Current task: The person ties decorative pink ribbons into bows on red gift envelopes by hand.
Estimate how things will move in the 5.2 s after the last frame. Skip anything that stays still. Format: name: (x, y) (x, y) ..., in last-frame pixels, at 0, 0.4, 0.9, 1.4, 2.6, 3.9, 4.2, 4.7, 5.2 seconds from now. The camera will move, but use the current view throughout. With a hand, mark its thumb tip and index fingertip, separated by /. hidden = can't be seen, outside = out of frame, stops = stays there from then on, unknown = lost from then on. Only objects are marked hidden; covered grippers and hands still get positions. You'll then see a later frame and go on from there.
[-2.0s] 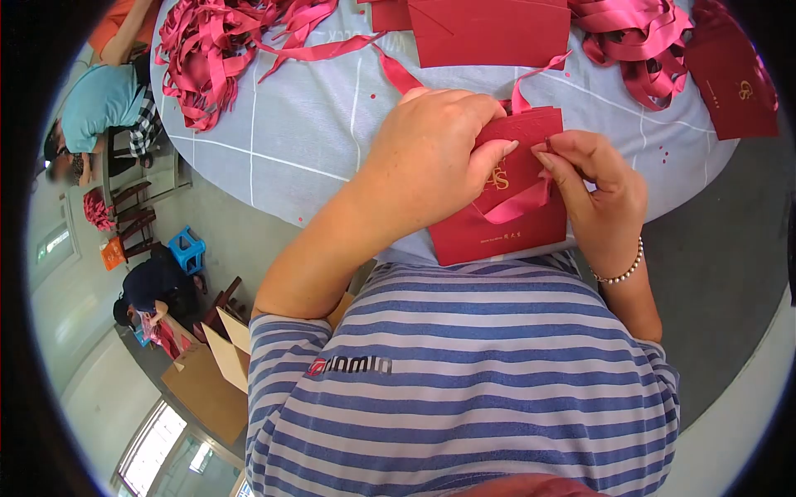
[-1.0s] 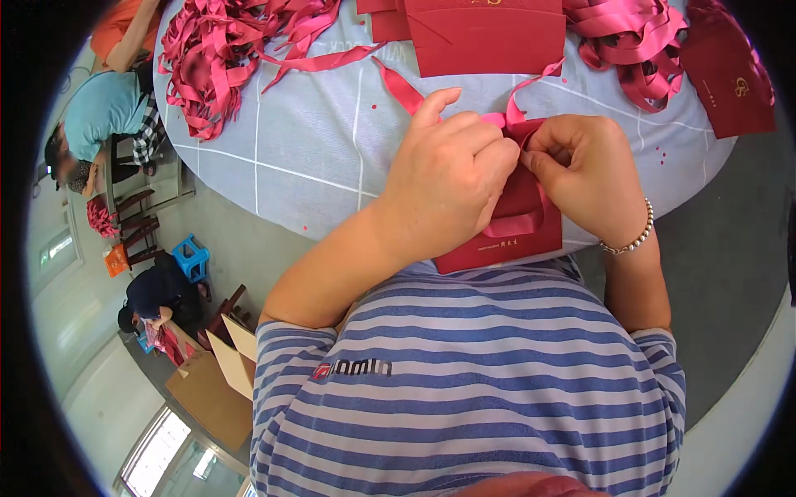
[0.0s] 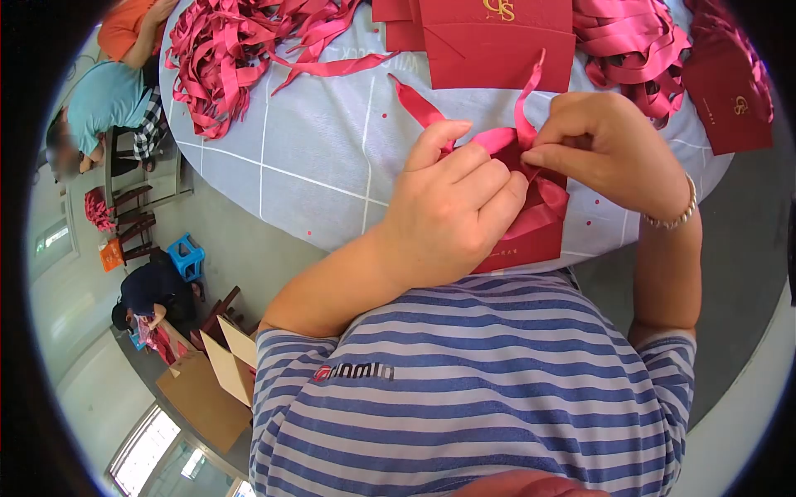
red paper gift bag with gold logo: (517, 214) (520, 209) (530, 214) (527, 171) (722, 104) stops
red paper gift bag with gold logo: (498, 37) (498, 37) (498, 37) (498, 37) (520, 59) (521, 110) (522, 115) (510, 168) (509, 192)
pink satin ribbon: (542, 206) (525, 151) (530, 113) (528, 72) hidden hidden hidden hidden hidden
pink satin ribbon: hidden hidden hidden hidden (635, 107) (545, 187) (554, 153) (550, 176) (548, 193)
left hand: (501, 195)/(519, 182) (496, 193)/(510, 181) (518, 195)/(520, 182) (508, 144)/(512, 131) (499, 75)/outside (489, 108)/(482, 43) (487, 108)/(480, 47) (484, 158)/(485, 97) (477, 187)/(482, 135)
right hand: (540, 144)/(552, 138) (521, 104)/(520, 107) (509, 52)/(511, 60) (562, 190)/(592, 193) (638, 131)/(644, 118) (554, 187)/(557, 159) (565, 150)/(564, 140) (571, 165)/(577, 158) (567, 176)/(571, 151)

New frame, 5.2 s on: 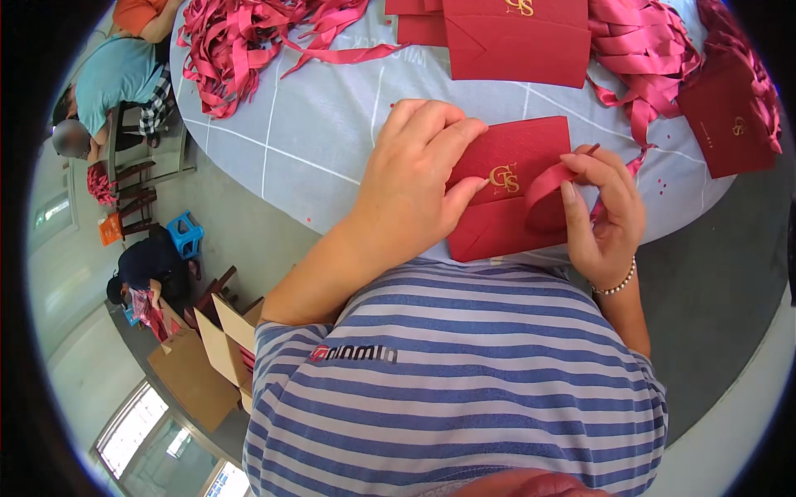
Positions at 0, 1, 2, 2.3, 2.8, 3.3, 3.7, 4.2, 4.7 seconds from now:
red paper gift bag with gold logo: (507, 189) (487, 194) (481, 195) (480, 197) (479, 204) (496, 205) (485, 194) (491, 182) (506, 192)
pink satin ribbon: (545, 193) (524, 230) (598, 189) (599, 190) (532, 248) (530, 253) (502, 170) (529, 153) (553, 183)
left hand: (476, 181)/(484, 131) (458, 171)/(463, 136) (456, 165)/(465, 148) (459, 162)/(472, 146) (461, 182)/(472, 159) (467, 180)/(477, 174) (436, 169)/(445, 152) (489, 118)/(485, 97) (505, 195)/(511, 119)
right hand: (566, 177)/(571, 153) (504, 172)/(499, 162) (486, 170)/(491, 172) (481, 167)/(490, 167) (495, 179)/(501, 165) (487, 150)/(494, 147) (502, 14)/outside (599, 170)/(600, 149) (634, 135)/(624, 124)

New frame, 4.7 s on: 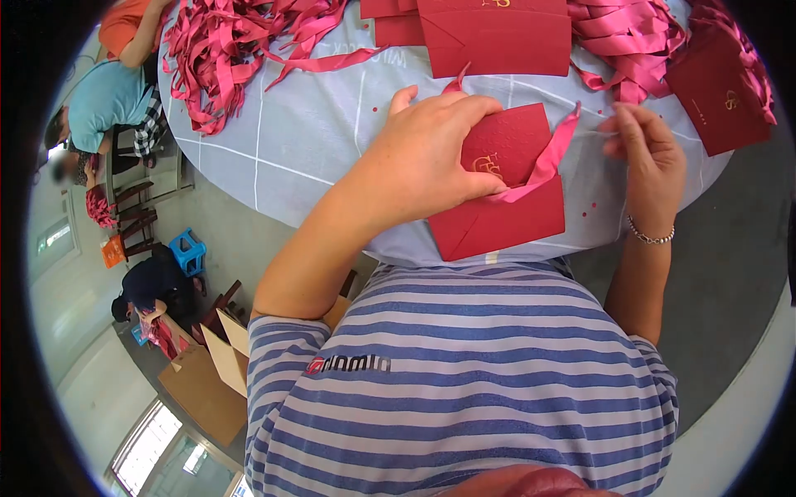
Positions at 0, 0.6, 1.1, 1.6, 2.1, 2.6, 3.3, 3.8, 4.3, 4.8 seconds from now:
red paper gift bag with gold logo: (493, 184) (494, 183) (495, 186) (501, 189) (493, 187) (496, 189) (509, 205) (510, 204) (521, 208) (526, 177)
pink satin ribbon: (541, 171) (543, 180) (531, 206) (529, 201) (516, 194) (529, 160) (555, 181) (525, 146) (524, 97) (500, 51)
left hand: (493, 188)/(493, 110) (493, 187)/(491, 114) (505, 158)/(489, 122) (505, 150)/(497, 130) (491, 144)/(492, 128) (491, 148)/(488, 130) (497, 170)/(509, 162) (506, 176)/(512, 164) (519, 181)/(521, 168) (513, 145)/(507, 132)
right hand: (622, 115)/(610, 106) (574, 126)/(586, 138) (544, 146)/(553, 140) (530, 151)/(533, 141) (516, 142)/(521, 139) (530, 152)/(542, 147) (524, 143)/(553, 136) (493, 67)/(497, 93) (487, 35)/(497, 52) (591, 56)/(558, 68)

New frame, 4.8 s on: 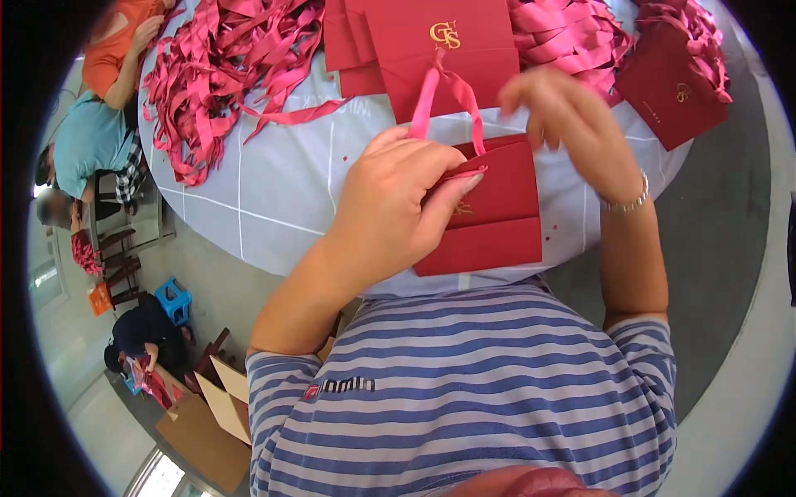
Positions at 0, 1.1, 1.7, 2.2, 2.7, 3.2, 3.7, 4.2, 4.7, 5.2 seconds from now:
red paper gift bag with gold logo: (481, 207) (402, 170) (407, 194) (424, 204) (432, 214) (427, 215) (424, 210) (427, 216) (448, 218) (418, 202)
pink satin ribbon: (448, 97) (383, 70) (397, 81) (429, 85) (426, 94) (425, 96) (419, 94) (348, 145) (347, 143) (426, 103)
pink satin ribbon: hidden (551, 105) (488, 119) (471, 158) (496, 153) (492, 154) (490, 154) (415, 192) (424, 180) (454, 165)
left hand: (467, 180)/(460, 170) (357, 145)/(322, 111) (379, 184)/(359, 153) (390, 194)/(376, 170) (388, 198)/(383, 185) (388, 197)/(383, 185) (387, 199)/(382, 190) (387, 206)/(384, 204) (393, 207)/(387, 195) (373, 166)/(370, 140)
right hand: (528, 89)/(502, 103) (527, 100)/(529, 94) (398, 166)/(398, 152) (429, 162)/(433, 156) (415, 199)/(413, 188) (410, 186)/(411, 180) (409, 191)/(407, 187) (407, 171)/(407, 159) (386, 112)/(401, 108) (527, 134)/(528, 123)

